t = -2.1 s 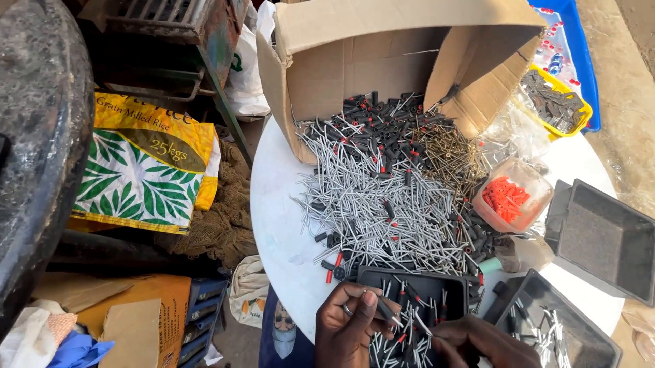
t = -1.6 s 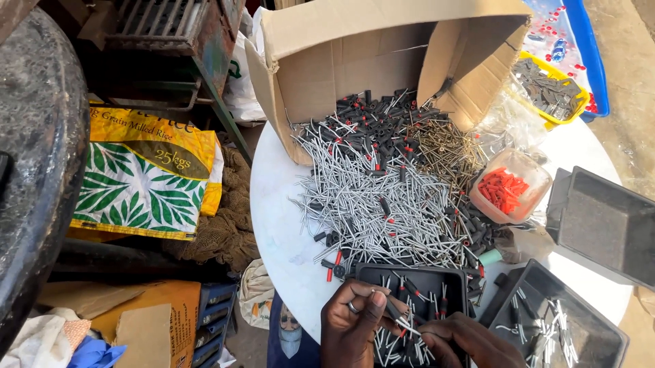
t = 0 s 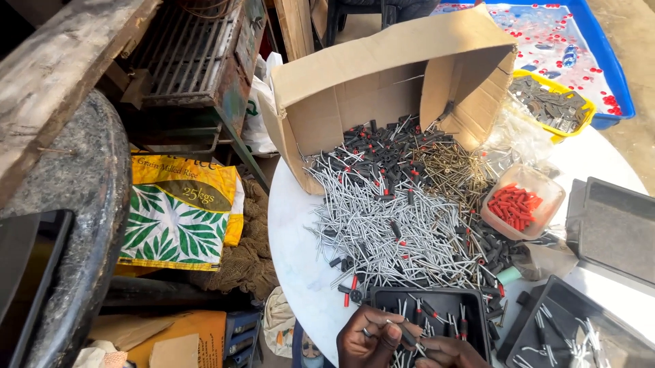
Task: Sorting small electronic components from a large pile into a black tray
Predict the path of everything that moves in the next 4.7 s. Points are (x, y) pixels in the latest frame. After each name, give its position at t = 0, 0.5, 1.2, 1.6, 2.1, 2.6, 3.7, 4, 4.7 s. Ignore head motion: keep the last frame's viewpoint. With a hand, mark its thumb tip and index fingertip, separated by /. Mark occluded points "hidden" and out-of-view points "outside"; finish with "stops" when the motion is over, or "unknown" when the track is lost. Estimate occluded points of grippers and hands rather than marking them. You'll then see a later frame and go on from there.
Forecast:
black plastic connector sleeve: (406, 334) (399, 347) (400, 347) (415, 341) (428, 342) (433, 351) (433, 364) (421, 353) (409, 346)
short white wire: hidden hidden hidden (503, 264) (442, 365) (447, 367) hidden hidden hidden
left hand: (397, 323)/(399, 322) (391, 335)/(395, 331) (390, 335)/(394, 332) (405, 326)/(402, 329) (413, 324)/(416, 331) (423, 336)/(417, 338) (431, 345)/(422, 336) (412, 336)/(411, 333) (398, 328)/(399, 326)
right hand: (436, 363)/(425, 342) (427, 354)/(417, 357) (447, 259)/(459, 263) (488, 264)/(482, 257) outside/(448, 365) outside/(444, 353) outside outside/(448, 360) (455, 269)/(460, 276)

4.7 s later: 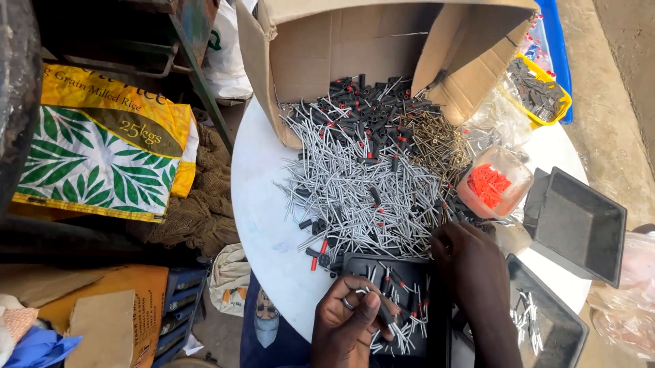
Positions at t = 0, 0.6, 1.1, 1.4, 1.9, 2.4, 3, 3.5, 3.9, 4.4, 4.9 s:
black plastic connector sleeve: (384, 314) (401, 309) (401, 317) (404, 324) (411, 328) (422, 346) hidden hidden hidden hidden hidden
left hand: (376, 296)/(375, 294) (390, 289)/(389, 295) (393, 302)/(386, 302) (402, 309)/(392, 309) (406, 310)/(397, 302) (413, 333)/(405, 324) (424, 332)/(423, 307) (347, 310)/(352, 297) (317, 273)/(321, 265) (312, 254)/(319, 251) (341, 207)/(348, 208)
right hand: (434, 242)/(438, 249) (432, 337)/(425, 330) (418, 335)/(412, 330) (417, 335)/(410, 329) (421, 344)/(415, 341) (422, 344)/(429, 365) (509, 357)/(511, 353) (593, 349)/(594, 348) (478, 268)/(478, 258) (412, 226)/(425, 232) (433, 228)/(436, 235)

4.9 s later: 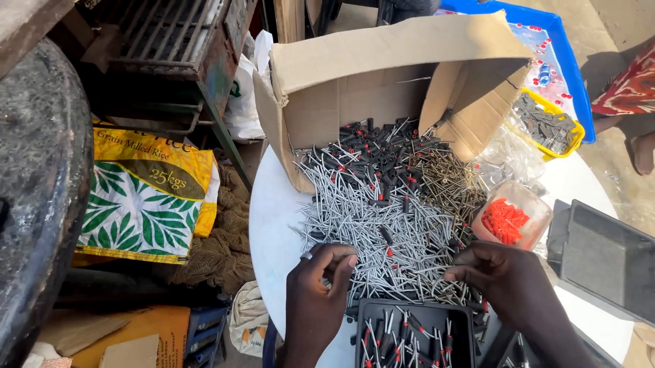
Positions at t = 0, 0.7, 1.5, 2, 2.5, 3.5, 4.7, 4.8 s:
black connector sleeve with red tip: hidden (388, 193) (408, 351) (417, 360) (375, 350) (376, 347) (364, 346) (363, 346)
short white wire: hidden (482, 300) outside hidden hidden hidden hidden hidden
left hand: (351, 257)/(358, 257) (385, 208)/(389, 195) (406, 344)/(412, 341) (408, 349)/(409, 341) (365, 336)/(370, 338) (364, 330)/(369, 330) (354, 324)/(362, 327) (354, 324)/(362, 326)
right hand: (446, 271)/(450, 278) (485, 319)/(481, 310) outside/(455, 367) unknown

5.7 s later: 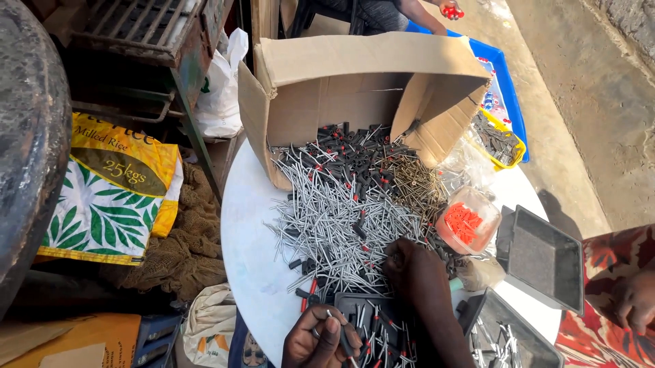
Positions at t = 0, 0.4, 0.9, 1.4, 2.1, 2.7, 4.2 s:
black connector sleeve with red tip: (345, 341) (343, 340) (357, 327) (380, 320) (383, 323) (391, 326) (386, 332)
short white wire: hidden hidden (434, 285) (399, 340) (393, 342) (397, 343) hidden
left hand: (335, 320)/(343, 322) (335, 318)/(342, 319) (349, 306)/(352, 312) (369, 302)/(370, 311) (377, 300)/(369, 311) (386, 304)/(377, 315) (373, 314)/(370, 322)
right hand: (394, 267)/(391, 262) (404, 256)/(410, 255) (438, 263)/(425, 266) (415, 340)/(406, 346) (404, 350)/(405, 362) (405, 347)/(397, 348) (410, 334)/(401, 361)

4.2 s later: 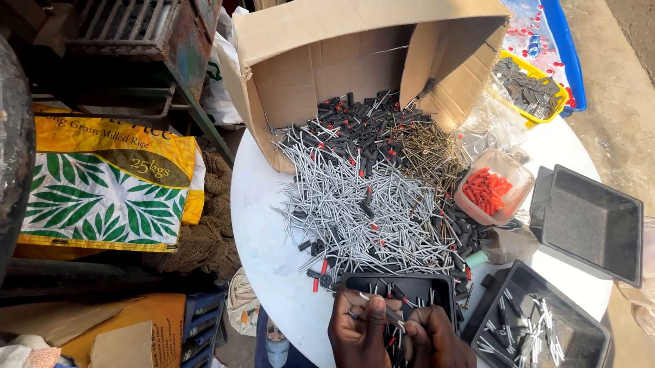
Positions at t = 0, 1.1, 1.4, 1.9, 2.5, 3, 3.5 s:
left hand: (377, 296)/(377, 303) (363, 295)/(359, 288) (320, 285)/(324, 283) (334, 282)/(334, 278) (333, 280)/(337, 277) (327, 278)/(331, 274) (408, 275)/(393, 261)
right hand: (415, 317)/(409, 343) (524, 304)/(507, 312) (468, 258)/(469, 257) (409, 239)/(419, 213) (422, 227)/(429, 225) (439, 219)/(442, 221) (421, 218)/(426, 219)

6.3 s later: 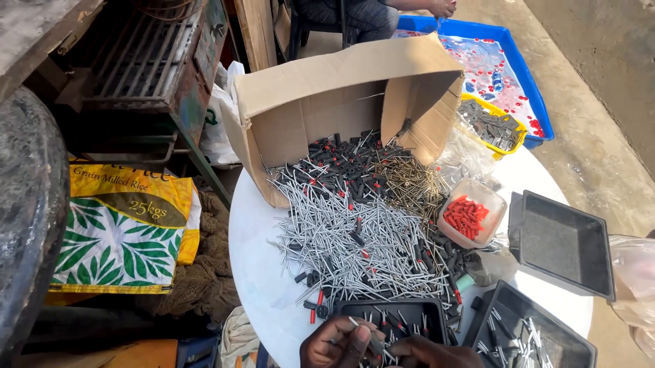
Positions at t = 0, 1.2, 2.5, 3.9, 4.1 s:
black plastic connector sleeve: (376, 344) (359, 330) (361, 316) (363, 313) (374, 317)
bent white wire: hidden hidden (403, 333) (413, 324) (421, 337)
left hand: (365, 327)/(366, 333) (349, 313)/(357, 319) (347, 304)/(354, 312) (351, 301)/(352, 311) (362, 308)/(364, 316)
right hand: (388, 366)/(390, 361) (413, 266)/(413, 270) (425, 337)/(428, 347) (438, 328)/(439, 320) (442, 344)/outside

